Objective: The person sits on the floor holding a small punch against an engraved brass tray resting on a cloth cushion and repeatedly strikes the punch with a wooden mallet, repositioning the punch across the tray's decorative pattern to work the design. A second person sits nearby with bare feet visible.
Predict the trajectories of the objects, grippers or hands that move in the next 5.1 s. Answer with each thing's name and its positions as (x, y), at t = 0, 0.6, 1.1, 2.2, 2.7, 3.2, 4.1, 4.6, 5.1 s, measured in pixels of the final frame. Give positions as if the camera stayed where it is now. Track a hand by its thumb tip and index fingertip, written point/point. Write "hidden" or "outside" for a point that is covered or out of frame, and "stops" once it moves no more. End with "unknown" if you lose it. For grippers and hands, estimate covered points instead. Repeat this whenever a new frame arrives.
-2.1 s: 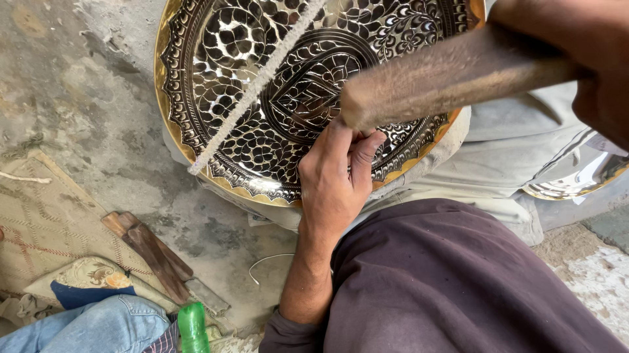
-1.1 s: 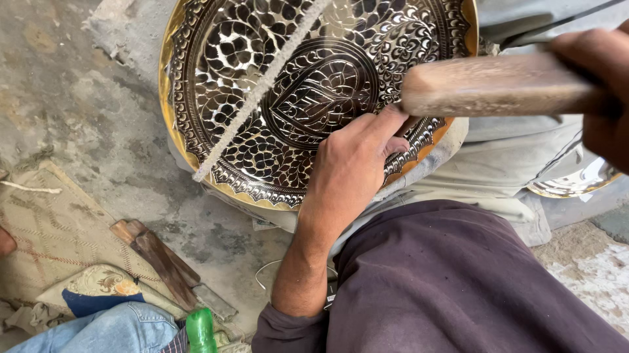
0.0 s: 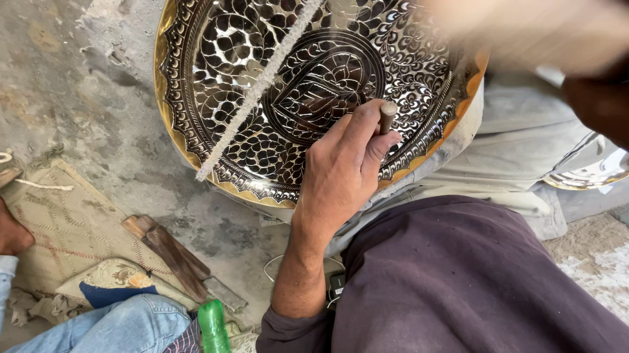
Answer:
wooden mallet stick: (536, 24) (508, 56) (504, 75) (543, 90) (581, 60) (520, 95) (587, 70) (516, 112) (507, 73)
small engraving punch: (386, 120) (388, 125) (388, 127) (392, 132) (397, 126) (398, 127) (409, 125) (405, 132) (333, 166)
left hand: (398, 135)/(388, 106) (398, 139)/(389, 108) (400, 144)/(394, 110) (402, 153)/(397, 117) (404, 148)/(396, 114) (406, 146)/(400, 114) (407, 149)/(404, 113) (404, 150)/(403, 119) (352, 158)/(335, 156)
right hand: (578, 70)/(548, 35) (569, 83)/(541, 47) (569, 90)/(543, 54) (573, 106)/(547, 71) (566, 104)/(540, 69) (563, 102)/(539, 67) (558, 107)/(534, 71) (562, 105)/(540, 71) (548, 89)/(525, 52)

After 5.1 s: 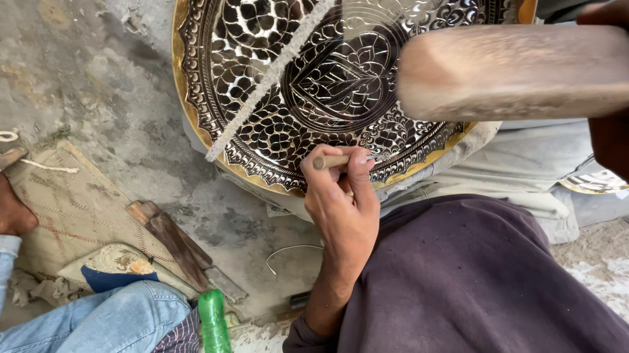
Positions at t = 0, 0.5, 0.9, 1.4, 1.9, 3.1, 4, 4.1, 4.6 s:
wooden mallet stick: (526, 72) (379, 109) (334, 131) (484, 94) (604, 111) (609, 75) (337, 195) (348, 146) (337, 187)
small engraving punch: (341, 161) (320, 176) (305, 187) (287, 200) (286, 182) (327, 139) (326, 143) stops
left hand: (360, 153)/(343, 151) (365, 143)/(356, 152) (361, 144)/(361, 152) (305, 191)/(282, 189) (297, 179)/(279, 170) (351, 124)/(330, 126) (378, 129)/(357, 123) (377, 133)/(349, 123) (383, 139)/(347, 127)
right hand: (568, 89)/(546, 50) (439, 102)/(405, 36) (410, 95)/(362, 35) (511, 91)/(513, 22) (587, 44)/(590, 28) (561, 61)/(562, 50) (422, 126)/(354, 84) (421, 125)/(353, 84) (435, 108)/(368, 62)

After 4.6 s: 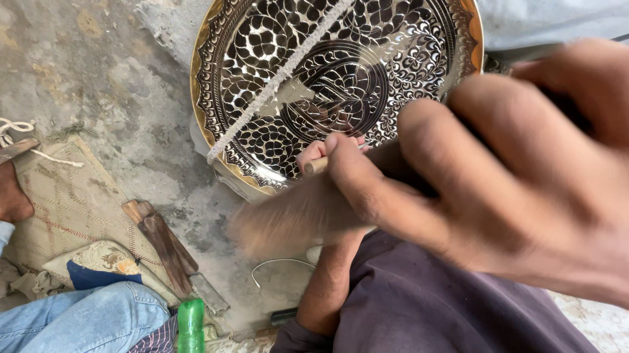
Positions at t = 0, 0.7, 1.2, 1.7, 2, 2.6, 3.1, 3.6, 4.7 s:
wooden mallet stick: (324, 201) (325, 207) (351, 159) (307, 219) (339, 141) (535, 103) (552, 115) (585, 115) (513, 139)
small engraving punch: (320, 165) (323, 165) hidden hidden hidden (365, 139) (423, 145) (418, 149) (409, 148)
left hand: (376, 164)/(343, 150) (379, 164)/(349, 149) (373, 161)/(348, 148) (366, 164)/(348, 145) (358, 154)/(345, 145) (391, 156)/(375, 119) (416, 172)/(426, 136) (406, 172)/(418, 144) (405, 173)/(411, 141)
right hand: (419, 136)/(360, 90) (435, 136)/(376, 85) (442, 133)/(384, 79) (433, 124)/(375, 67) (450, 129)/(397, 66) (587, 122)/(583, 69) (583, 152)/(588, 116) (564, 157)/(560, 126) (543, 158)/(537, 120)

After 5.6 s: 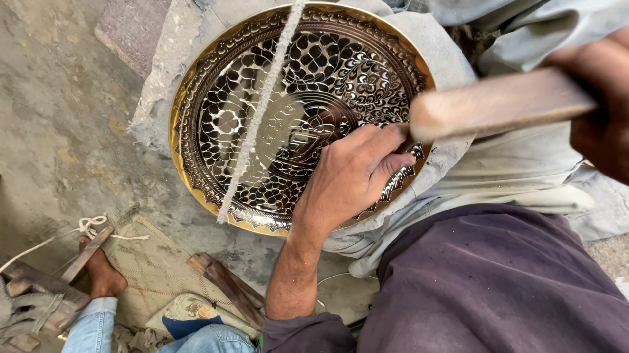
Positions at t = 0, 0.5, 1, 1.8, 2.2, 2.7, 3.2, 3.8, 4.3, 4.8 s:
wooden mallet stick: (521, 102) (574, 64) (519, 102) (492, 77) (490, 76) (493, 93) (536, 62) hidden hidden hidden
small engraving punch: (408, 140) (409, 142) (412, 146) (382, 136) (381, 137) (382, 144) (386, 140) (381, 146) (372, 135) (374, 136)
left hand: (414, 161)/(411, 127) (411, 163)/(408, 130) (411, 167)/(408, 136) (395, 152)/(385, 124) (394, 152)/(385, 124) (397, 154)/(390, 124) (395, 155)/(388, 125) (392, 160)/(385, 133) (388, 147)/(376, 123) (386, 148)/(375, 126)
right hand: (578, 109)/(551, 65) (579, 111)/(547, 74) (582, 113)/(552, 74) (564, 84)/(522, 44) (565, 81)/(511, 48) (572, 82)/(515, 48) (574, 105)/(526, 59) unknown

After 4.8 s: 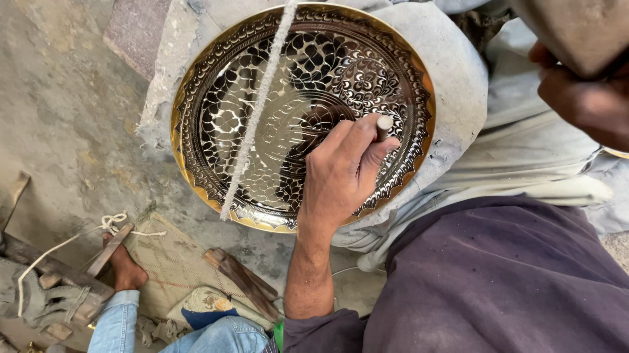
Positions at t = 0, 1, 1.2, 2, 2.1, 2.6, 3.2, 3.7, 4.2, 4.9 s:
wooden mallet stick: hidden hidden hidden hidden hidden (494, 52) outside outside (553, 34) outside
small engraving punch: (382, 129) (391, 130) (390, 131) (386, 136) (374, 142) (372, 108) (299, 192) (295, 184) (298, 213) (359, 154)
left hand: (395, 141)/(384, 119) (400, 144)/(392, 117) (401, 145)/(391, 119) (395, 145)/(386, 121) (394, 142)/(381, 121) (376, 128)/(363, 115) (308, 189)/(295, 181) (307, 180)/(295, 172) (309, 207)/(293, 200) (380, 149)/(360, 143)

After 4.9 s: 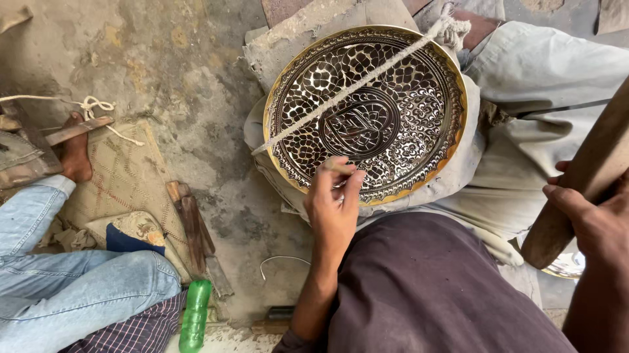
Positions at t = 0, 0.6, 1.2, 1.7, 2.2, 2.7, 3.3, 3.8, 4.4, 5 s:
wooden mallet stick: (590, 172) (476, 121) (460, 131) (458, 137) (448, 122) (456, 133) (464, 137) (468, 144) (480, 113) (509, 128)
small engraving punch: (340, 169) (370, 155) (366, 162) (366, 164) (368, 155) (367, 156) (373, 158) (373, 163) (373, 155) (377, 164)
left hand: (358, 174)/(346, 161) (384, 161)/(375, 149) (383, 163)/(371, 152) (383, 165)/(372, 156) (382, 164)/(372, 150) (380, 165)/(369, 154) (385, 167)/(376, 151) (388, 168)/(377, 156) (385, 163)/(374, 144) (392, 170)/(380, 155)
right hand: (547, 179)/(573, 160) (516, 131)/(489, 93) (488, 128)/(458, 93) (487, 135)/(473, 93) (485, 140)/(470, 99) (496, 144)/(479, 99) (504, 154)/(492, 105) (520, 157)/(496, 108) (513, 137)/(517, 89) (559, 138)/(525, 92)

